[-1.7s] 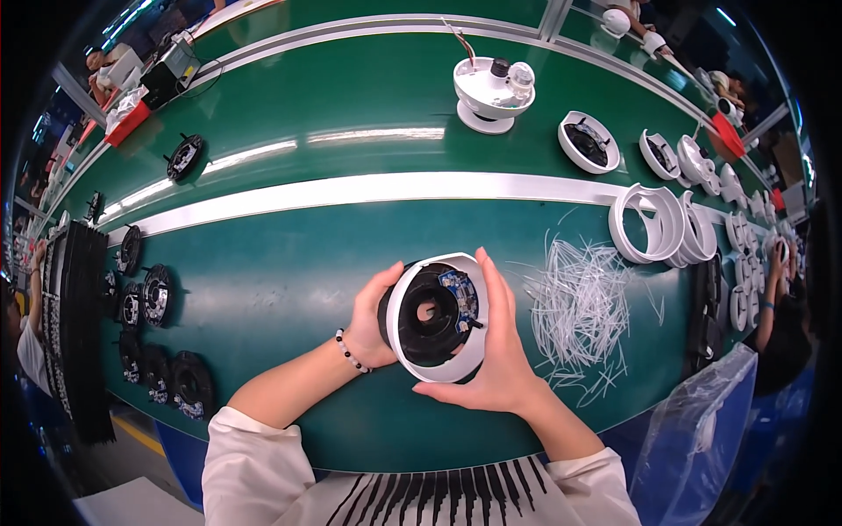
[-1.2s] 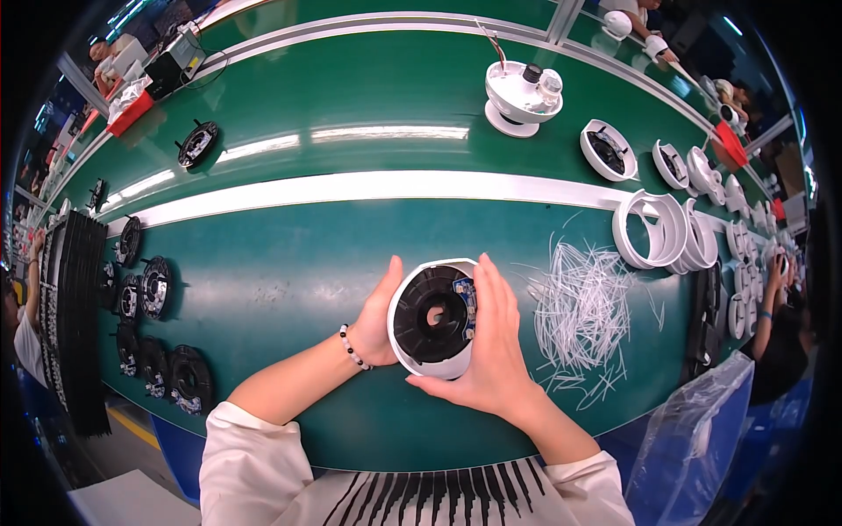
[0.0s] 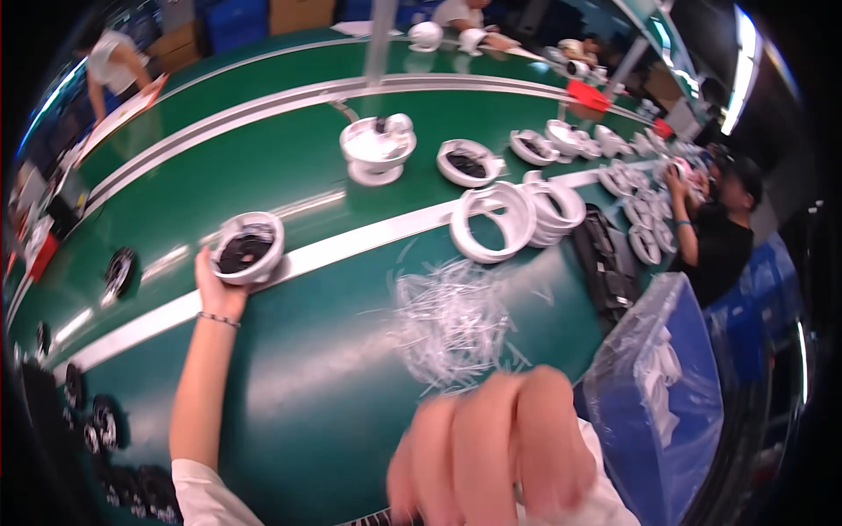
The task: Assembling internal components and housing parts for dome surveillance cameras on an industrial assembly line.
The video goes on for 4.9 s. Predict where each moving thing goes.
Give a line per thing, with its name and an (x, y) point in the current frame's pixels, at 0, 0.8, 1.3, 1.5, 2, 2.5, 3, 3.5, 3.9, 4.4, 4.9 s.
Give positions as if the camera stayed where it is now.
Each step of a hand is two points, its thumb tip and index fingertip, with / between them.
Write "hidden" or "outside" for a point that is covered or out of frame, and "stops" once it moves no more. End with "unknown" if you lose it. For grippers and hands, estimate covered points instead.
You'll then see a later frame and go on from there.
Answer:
black camera disc with circuit board: (245, 251) (265, 203) stops
white housing ring: (247, 247) (265, 201) stops
black camera disc with circuit board: (120, 272) (120, 272) (120, 272) (120, 272) (120, 272) (158, 251) (208, 288) (226, 309) (288, 368) (267, 371) (257, 375)
white housing ring: (492, 222) (492, 222) (492, 222) (473, 227) (478, 227) (423, 261) (299, 426) (290, 373) (299, 358) (258, 371) (260, 379)
left hand: (205, 248)/(232, 238) (183, 254)/(179, 245) (196, 288)/(194, 271) (200, 285)/(199, 269) (141, 243)/(138, 232) (160, 241)/(146, 234) (219, 295)/(207, 274) (247, 323)/(227, 299) (327, 415)/(311, 342) (263, 348)/(313, 337) (255, 336)/(321, 343)

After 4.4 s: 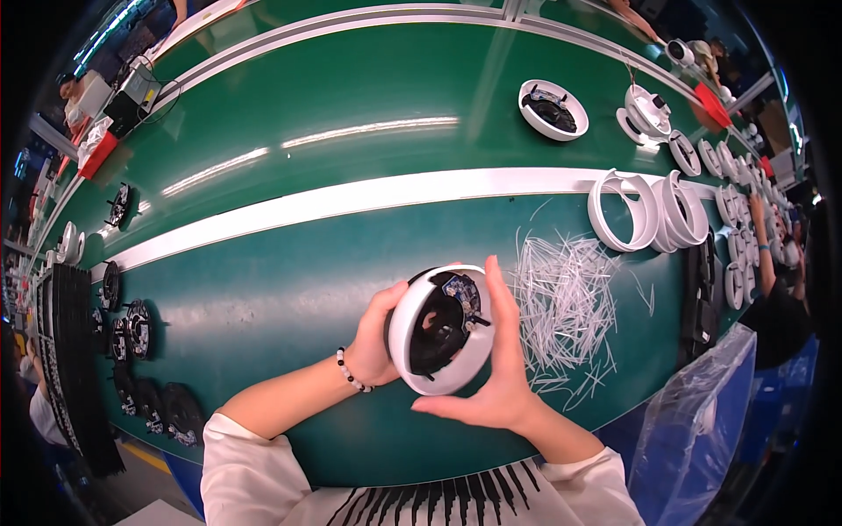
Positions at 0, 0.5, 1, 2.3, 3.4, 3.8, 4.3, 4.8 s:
black camera disc with circuit board: (434, 323) (430, 330) (434, 335) (548, 123) stops
white housing ring: (442, 330) (433, 336) (435, 339) (549, 121) stops
black camera disc with circuit board: (139, 329) (139, 329) (139, 329) (139, 329) (235, 248) (334, 258) (309, 255) (358, 318)
white housing ring: (622, 210) (622, 210) (622, 210) (623, 213) (371, 379) (353, 375) (342, 354) (372, 325)
left hand: (403, 278)/(460, 275) (390, 259)/(468, 285) (399, 264)/(469, 293) (359, 130)/(351, 110) (252, 227)/(242, 190) (337, 236)/(340, 210) (325, 237)/(323, 214) (346, 281)/(401, 272)
right hand: (421, 397)/(501, 271) (416, 396)/(474, 277) (419, 401)/(472, 278) (617, 237)/(618, 235) (403, 417)/(402, 411) (384, 412)/(365, 332) (370, 384)/(400, 286) (379, 356)/(454, 255)

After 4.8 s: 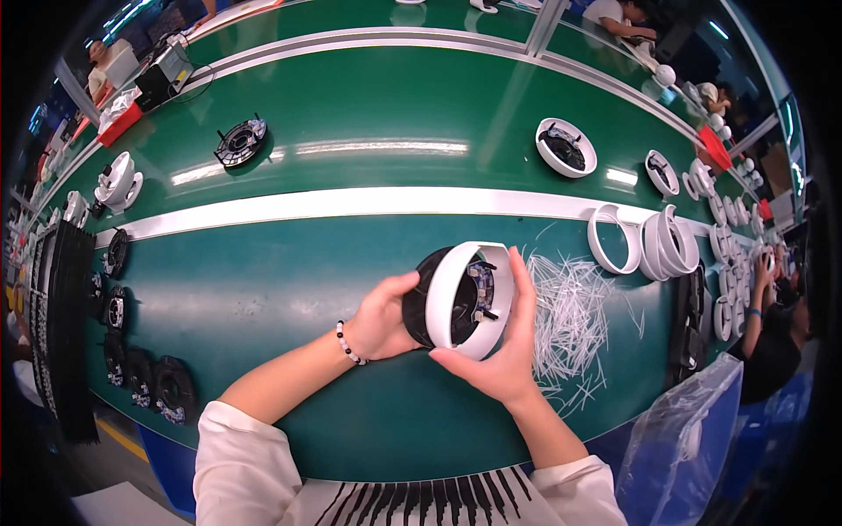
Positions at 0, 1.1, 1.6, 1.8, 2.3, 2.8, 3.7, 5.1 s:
black camera disc with circuit board: (445, 300) (422, 307) (429, 205) (445, 156) (495, 146) stops
white housing ring: (470, 301) (419, 308) (437, 199) (444, 152) (443, 140) stops
black camera disc with circuit board: (241, 142) (241, 142) (241, 142) (241, 142) (241, 142) (288, 139) (321, 258) (291, 276)
white housing ring: (614, 239) (614, 239) (614, 239) (600, 238) (586, 235) (368, 320) (384, 269) (311, 283)
left hand: (416, 271)/(463, 271) (403, 274)/(449, 279) (385, 175)/(416, 176) (420, 132)/(436, 133) (305, 101)/(289, 88) (310, 130)/(300, 125) (361, 286)/(366, 231) (283, 244)/(341, 239)
right hand: (440, 348)/(519, 257) (401, 360)/(470, 267) (558, 272)/(594, 234) (582, 264)/(595, 250) (571, 288)/(573, 280) (398, 376)/(388, 361) (361, 311)/(446, 241) (295, 335)/(356, 258)

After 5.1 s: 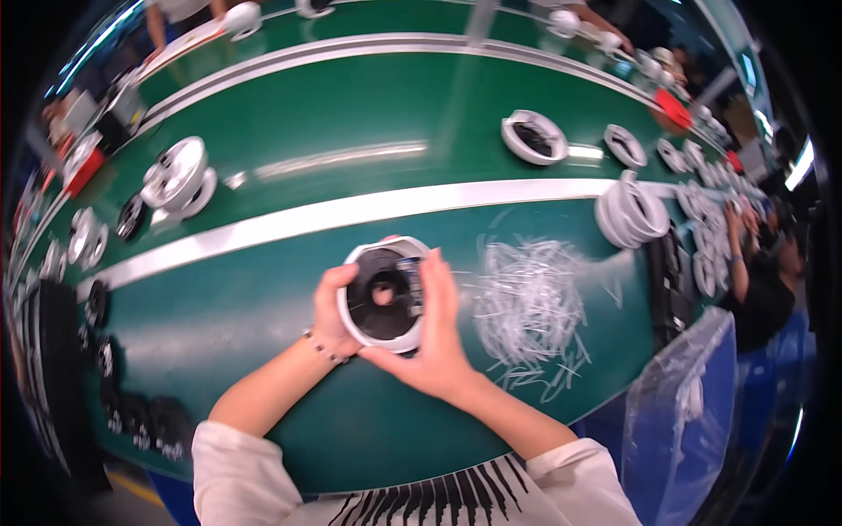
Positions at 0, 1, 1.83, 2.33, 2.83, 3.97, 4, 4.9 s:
black camera disc with circuit board: (384, 292) (465, 125) stops
white housing ring: (387, 296) (466, 124) stops
black camera disc with circuit board: (170, 429) (170, 429) (229, 297) (255, 266) (306, 303) (296, 325) (295, 325) (390, 148)
white housing ring: (641, 208) (636, 209) (296, 377) (271, 379) (302, 311) (287, 329) (286, 330) (390, 148)
left hand: (344, 260)/(394, 246) (263, 218)/(257, 184) (209, 300)/(210, 298) (244, 288)/(238, 272) (307, 355)/(296, 276) (263, 271)/(333, 285) (264, 273)/(331, 286) (363, 130)/(382, 133)
right hand: (369, 352)/(429, 263) (644, 213)/(646, 204) (355, 410)/(342, 406) (313, 419)/(289, 333) (304, 352)/(362, 265) (306, 376)/(327, 277) (304, 377)/(325, 276) (549, 251)/(574, 227)

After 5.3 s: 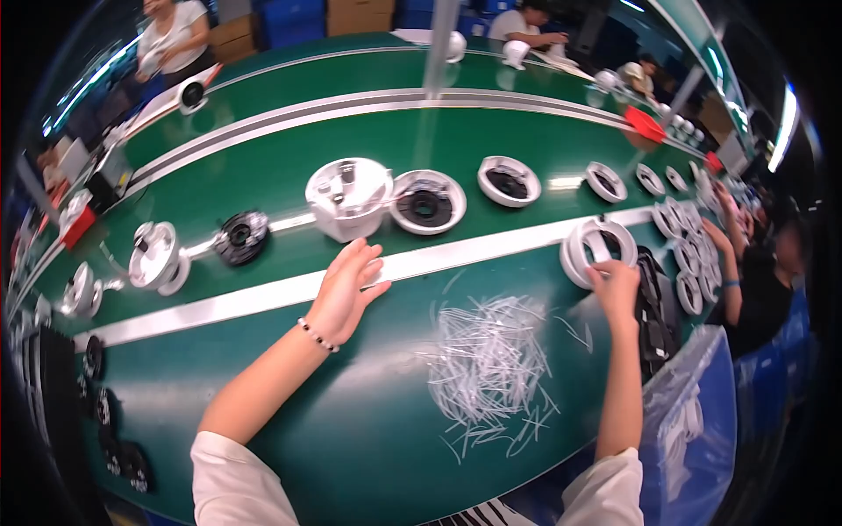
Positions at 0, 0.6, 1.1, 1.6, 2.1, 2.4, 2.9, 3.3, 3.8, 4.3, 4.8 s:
black camera disc with circuit board: (242, 237) (275, 229) (292, 307) (294, 324) (302, 384) (288, 394) (270, 396) (240, 402) (221, 389) (245, 295) (235, 262)
white housing ring: (604, 249) (556, 253) (301, 438) (300, 381) (258, 392) (248, 391) (222, 404) (215, 405) (205, 392) (241, 294) (237, 259)
white housing ring: hidden hidden (595, 252) (595, 252) (595, 252) (595, 252) (595, 252) (595, 252) (595, 252) (595, 252) (583, 266)
left hand: (358, 242)/(363, 239) (254, 228)/(236, 209) (253, 305)/(246, 287) (258, 329)/(252, 309) (225, 356)/(301, 362) (238, 358)/(288, 361) (220, 356)/(272, 352) (201, 356)/(264, 366) (211, 372)/(243, 364) (233, 262)/(261, 262) (251, 270)/(264, 262)
right hand: (589, 271)/(595, 268) (561, 310)/(560, 306) (332, 490)/(319, 462) (305, 431)/(339, 333) (271, 437)/(312, 342) (260, 440)/(301, 345) (248, 448)/(260, 360) (242, 449)/(237, 361) (233, 436)/(231, 354) (283, 371)/(309, 302) (536, 303)/(545, 288)

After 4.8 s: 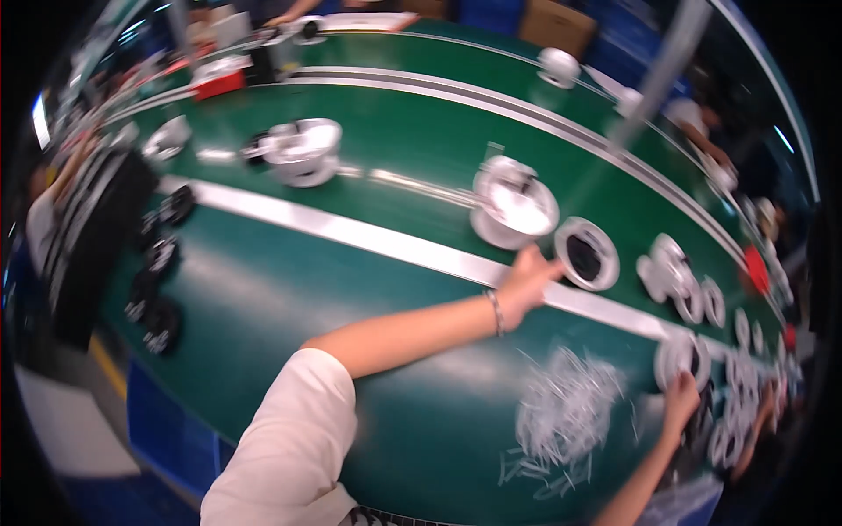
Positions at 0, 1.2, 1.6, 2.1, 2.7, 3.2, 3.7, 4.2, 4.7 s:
black camera disc with circuit board: (162, 325) (158, 310) (264, 279) (315, 248) (365, 325) (340, 322) (335, 331) (344, 329) (344, 335)
white housing ring: (685, 362) (705, 305) (418, 373) (342, 368) (407, 338) (399, 344) (379, 349) (374, 345) (374, 352)
left hand: (554, 262)/(538, 251) (148, 310)/(142, 311) (250, 288)/(258, 280) (317, 278)/(315, 249) (355, 372)/(377, 311) (333, 294)/(374, 303) (321, 283)/(372, 305) (329, 287)/(375, 306) (339, 288)/(383, 318)
right hand: (677, 377)/(682, 370) (670, 352)/(677, 352) (401, 429)/(393, 424) (316, 408)/(330, 344) (344, 367)/(434, 319) (333, 376)/(432, 320) (321, 377)/(411, 319) (315, 371)/(399, 315) (318, 373)/(387, 305)

